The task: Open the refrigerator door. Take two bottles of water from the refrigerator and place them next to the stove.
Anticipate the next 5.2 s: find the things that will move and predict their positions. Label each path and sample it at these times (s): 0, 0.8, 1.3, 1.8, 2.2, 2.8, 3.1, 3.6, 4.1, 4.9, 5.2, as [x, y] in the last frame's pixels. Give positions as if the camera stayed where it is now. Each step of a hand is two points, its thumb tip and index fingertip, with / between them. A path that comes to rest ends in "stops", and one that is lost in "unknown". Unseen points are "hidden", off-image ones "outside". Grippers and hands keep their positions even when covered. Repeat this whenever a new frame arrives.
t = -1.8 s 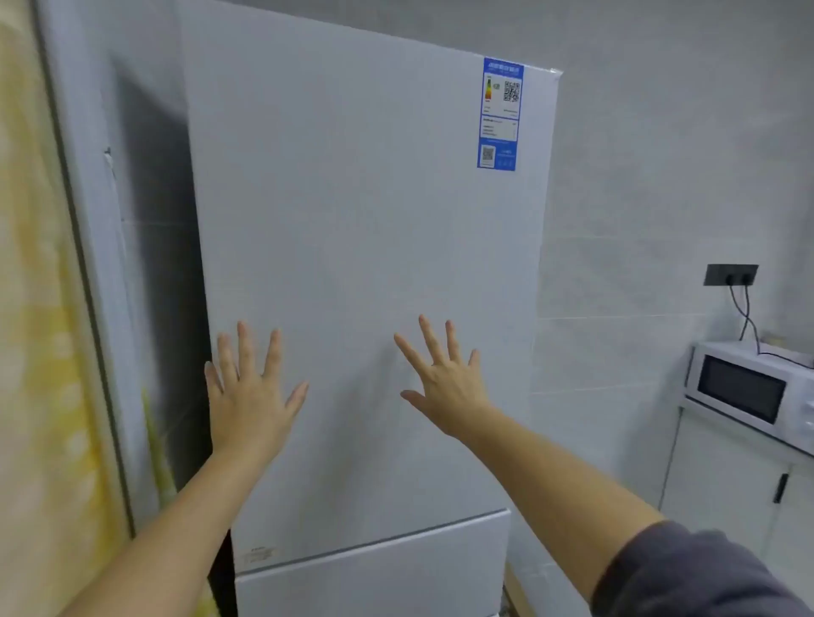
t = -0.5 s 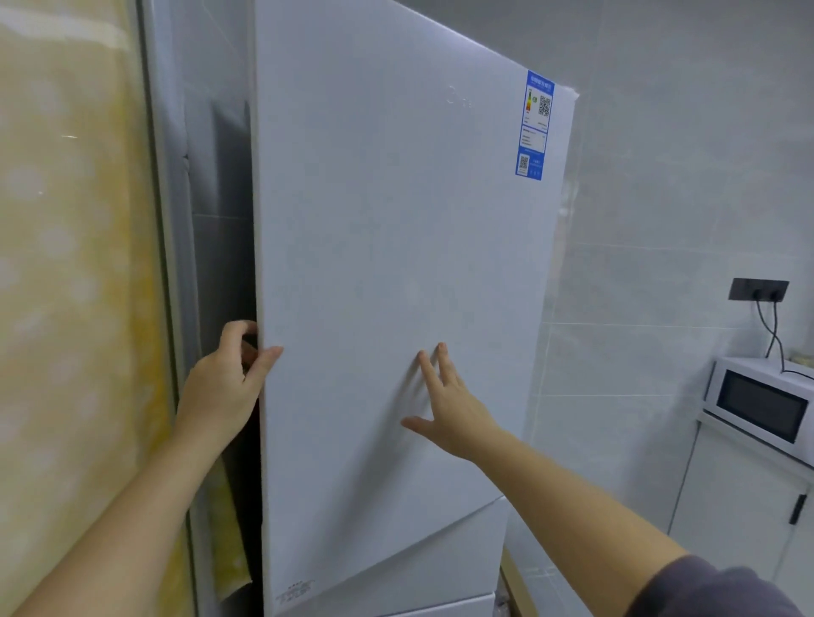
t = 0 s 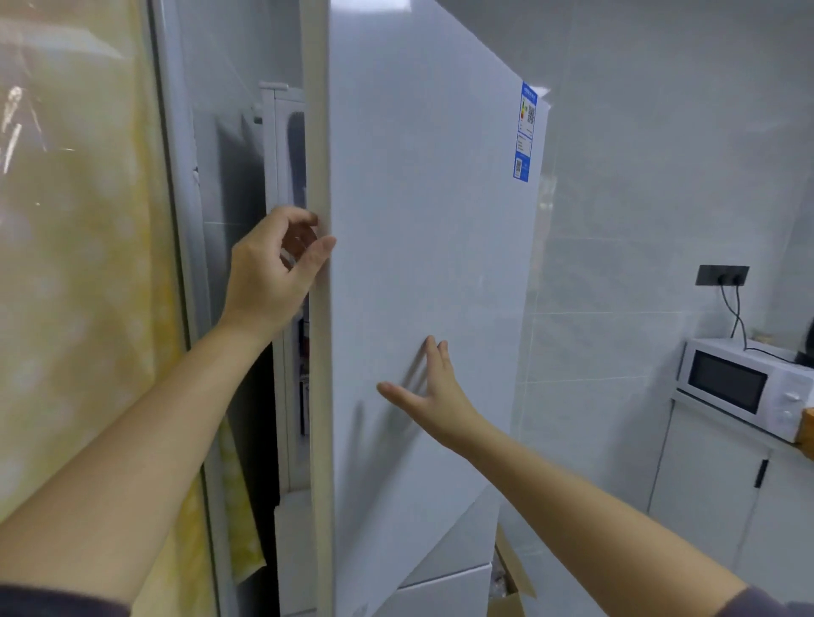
white refrigerator door: [426, 299] [599, 333] [646, 343] [643, 332] [657, 323] [691, 320] [682, 311] [683, 308] [694, 308] [683, 308] [670, 310]
left hand: [332, 234]/[317, 223] [549, 364]/[544, 317] [603, 496]/[583, 501] [649, 495]/[637, 504] [695, 497]/[674, 511] [786, 490]/[753, 487] [794, 476]/[766, 482] [807, 456]/[781, 463] [802, 444]/[778, 451] outside/[768, 447] [742, 478]/[728, 445]
right hand: [381, 386]/[431, 335] [630, 432]/[612, 370] [760, 439]/[726, 405] [808, 435]/[772, 447] outside outside outside outside outside outside outside

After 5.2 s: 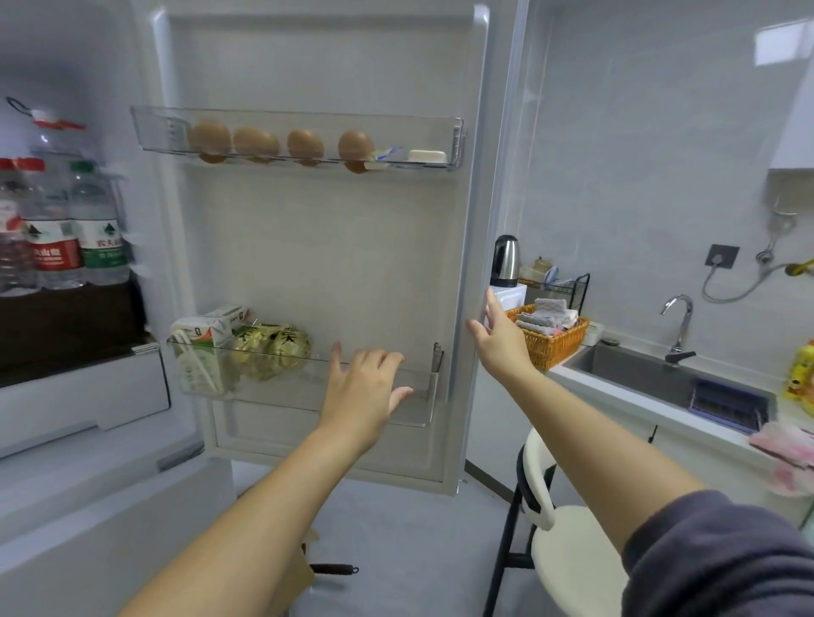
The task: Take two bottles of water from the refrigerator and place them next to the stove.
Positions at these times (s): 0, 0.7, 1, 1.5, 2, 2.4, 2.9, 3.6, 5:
white refrigerator door: [324, 248] [327, 242] [114, 189] stops
left hand: [402, 401]/[390, 375] [379, 399]/[379, 367] [342, 398]/[333, 343] [132, 507]/[113, 433] [65, 500]/[26, 439] outside outside outside outside
right hand: [470, 320]/[491, 287] [467, 326]/[486, 298] [441, 337]/[464, 298] [271, 464]/[284, 406] [187, 458]/[183, 405] [125, 449]/[108, 402] [18, 402]/[2, 357] outside outside

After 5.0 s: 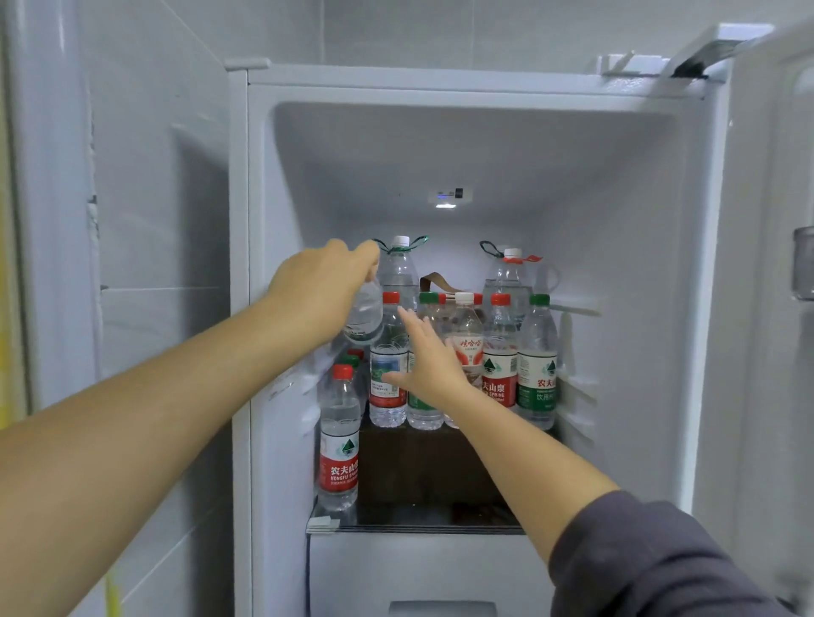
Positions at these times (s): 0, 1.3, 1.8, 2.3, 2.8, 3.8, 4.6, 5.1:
green-capped water bottle: [364, 309] [497, 447] [497, 447] [498, 447] [498, 447] [490, 590] [495, 607] [496, 608]
red-capped water bottle: [340, 440] [340, 440] [340, 442] [374, 442] [408, 447] [402, 593] [399, 607] [400, 610]
left hand: [331, 284]/[361, 270] [366, 460]/[363, 451] [356, 385]/[333, 363] [387, 375]/[379, 353] [420, 407]/[399, 383] outside outside/[386, 592] outside
right hand: [381, 373]/[397, 304] [476, 497]/[505, 471] [478, 466]/[507, 447] [477, 467]/[507, 450] [479, 472]/[505, 451] outside/[493, 610] outside/[501, 592] outside

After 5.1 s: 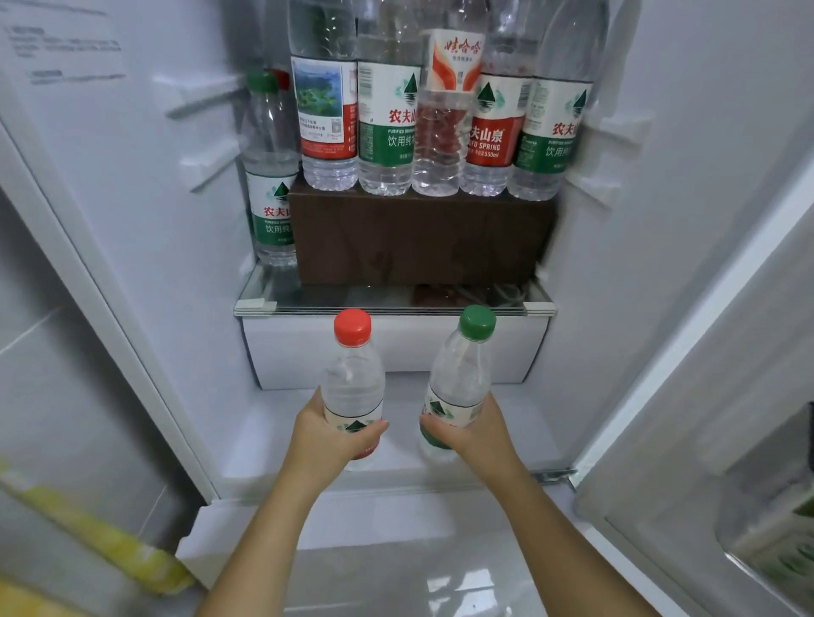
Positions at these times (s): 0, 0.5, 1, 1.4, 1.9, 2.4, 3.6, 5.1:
green-capped water bottle: [458, 384] [500, 418] outside hidden hidden hidden hidden hidden
red-capped water bottle: [352, 385] [366, 390] [507, 509] outside hidden hidden hidden hidden
left hand: [378, 429]/[360, 399] [390, 440]/[368, 403] [529, 602]/[511, 532] outside unknown
right hand: [421, 421]/[438, 400] [446, 438]/[471, 422] outside unknown

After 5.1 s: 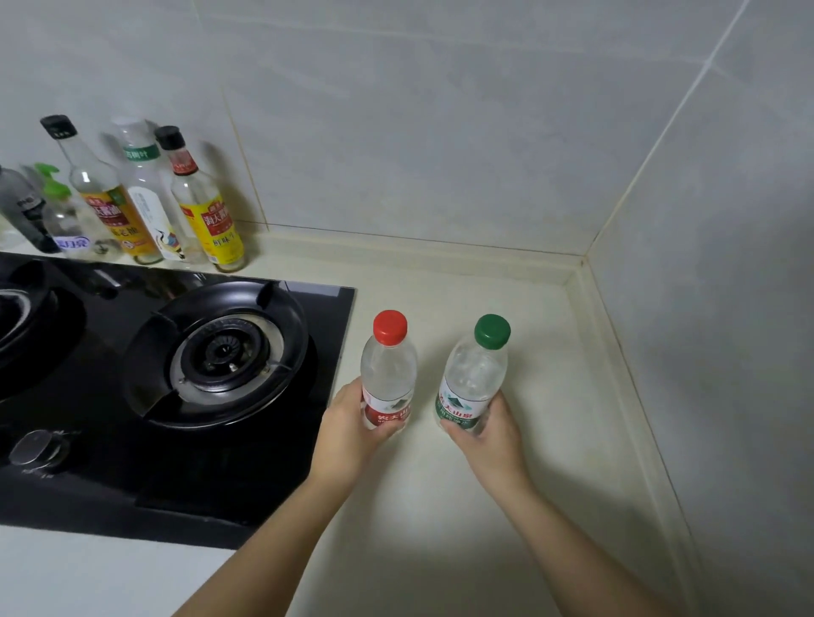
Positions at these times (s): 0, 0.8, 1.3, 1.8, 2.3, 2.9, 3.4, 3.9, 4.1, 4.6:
green-capped water bottle: [471, 378] [531, 286] [543, 265] [546, 249] [554, 247] [580, 250] stops
red-capped water bottle: [388, 375] [459, 281] [477, 258] [486, 242] [495, 244] [537, 248] [535, 248] [533, 250] [532, 250] [523, 258]
left hand: [407, 420]/[386, 389] [470, 321]/[451, 304] [486, 296]/[468, 276] [494, 281]/[475, 263] [501, 285]/[483, 270] [535, 288]/[516, 271] [534, 288]/[515, 271] [536, 289]/[515, 268] [534, 289]/[515, 271] [524, 297]/[503, 269]
right hand: [439, 422]/[466, 391] [500, 331]/[520, 310] [512, 309]/[533, 290] [514, 291]/[532, 285] [522, 283]/[553, 284] [553, 295]/[577, 290] [560, 295]/[579, 289] [562, 292]/[582, 286] [565, 291]/[582, 285] [556, 294]/[587, 286]

